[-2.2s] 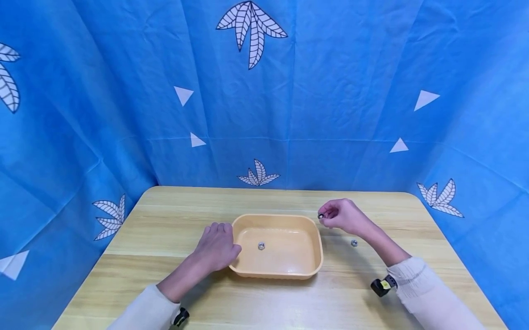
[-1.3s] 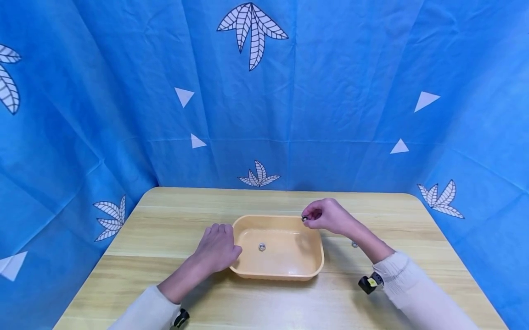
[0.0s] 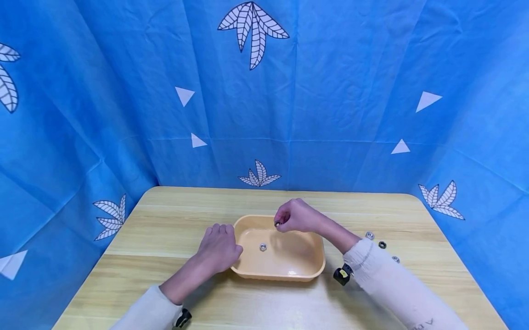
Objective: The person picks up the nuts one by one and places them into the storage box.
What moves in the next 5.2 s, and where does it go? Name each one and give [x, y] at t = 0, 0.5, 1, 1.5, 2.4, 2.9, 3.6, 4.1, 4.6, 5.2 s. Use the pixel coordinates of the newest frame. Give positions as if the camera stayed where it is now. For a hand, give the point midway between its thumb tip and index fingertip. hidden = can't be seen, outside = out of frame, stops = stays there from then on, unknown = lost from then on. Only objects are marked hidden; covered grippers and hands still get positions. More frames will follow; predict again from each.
black hex nut: [277, 225] [273, 239] stops
right hand: [274, 228] [271, 242] [276, 244] [277, 245] [281, 240] [280, 231] [295, 225] [311, 222] [328, 219] [347, 219]

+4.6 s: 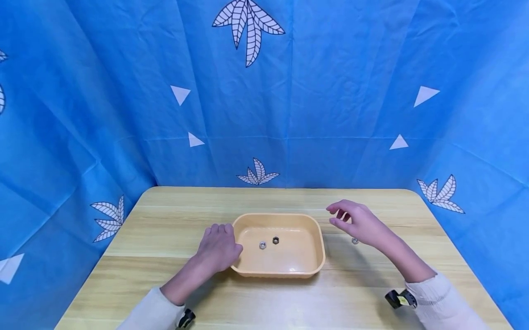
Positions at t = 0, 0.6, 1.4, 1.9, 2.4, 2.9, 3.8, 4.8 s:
large silver hex nut: [368, 232] [368, 232] [368, 232] [368, 232] [369, 231] [369, 231] [367, 225] [341, 219]
right hand: [327, 217] [346, 216] [364, 225] [366, 229] [365, 231] [365, 232] [363, 228] [338, 222]

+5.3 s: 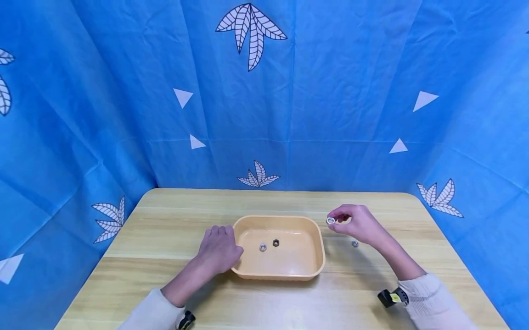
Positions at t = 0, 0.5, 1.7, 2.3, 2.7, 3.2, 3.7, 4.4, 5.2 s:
large silver hex nut: [331, 221] [314, 225] [292, 239] [291, 248] [293, 252] stops
right hand: [327, 223] [311, 228] [290, 242] [287, 253] [290, 257] [291, 256] [293, 251] [308, 231] [342, 233]

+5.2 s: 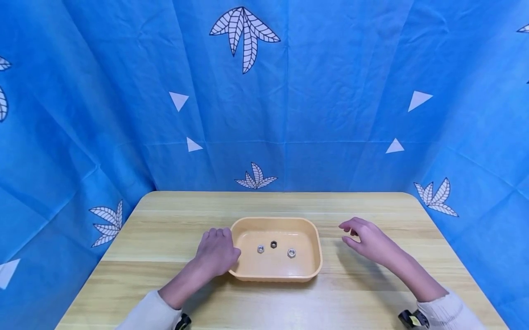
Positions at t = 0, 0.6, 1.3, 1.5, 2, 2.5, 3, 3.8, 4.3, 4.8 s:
small silver hex nut: hidden hidden [352, 243] [352, 243] [352, 244] [352, 243] [350, 241] [342, 237] [336, 230] [328, 225]
right hand: [339, 234] [347, 240] [348, 245] [348, 245] [350, 247] [350, 246] [348, 243] [338, 238] [332, 232] [324, 228]

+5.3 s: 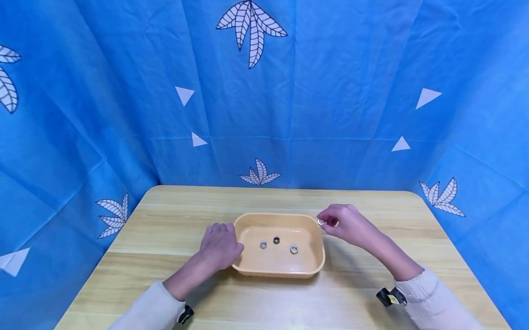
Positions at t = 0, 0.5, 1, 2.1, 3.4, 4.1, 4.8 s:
small silver hex nut: [321, 222] [308, 217] [292, 217] [267, 228] [271, 238] stops
right hand: [317, 224] [303, 220] [288, 219] [263, 231] [273, 239] [278, 230] [294, 229]

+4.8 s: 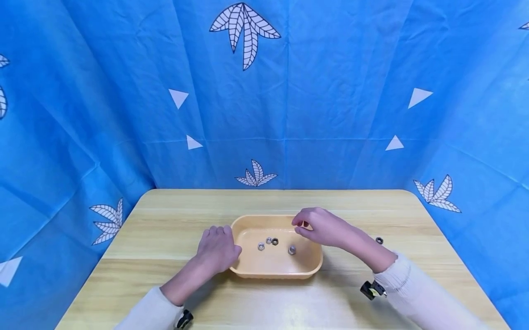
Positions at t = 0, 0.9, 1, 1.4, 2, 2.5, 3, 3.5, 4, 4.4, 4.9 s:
right hand: [291, 229] [320, 222] [326, 222] [345, 222] [361, 231] [379, 245] [388, 252] stops

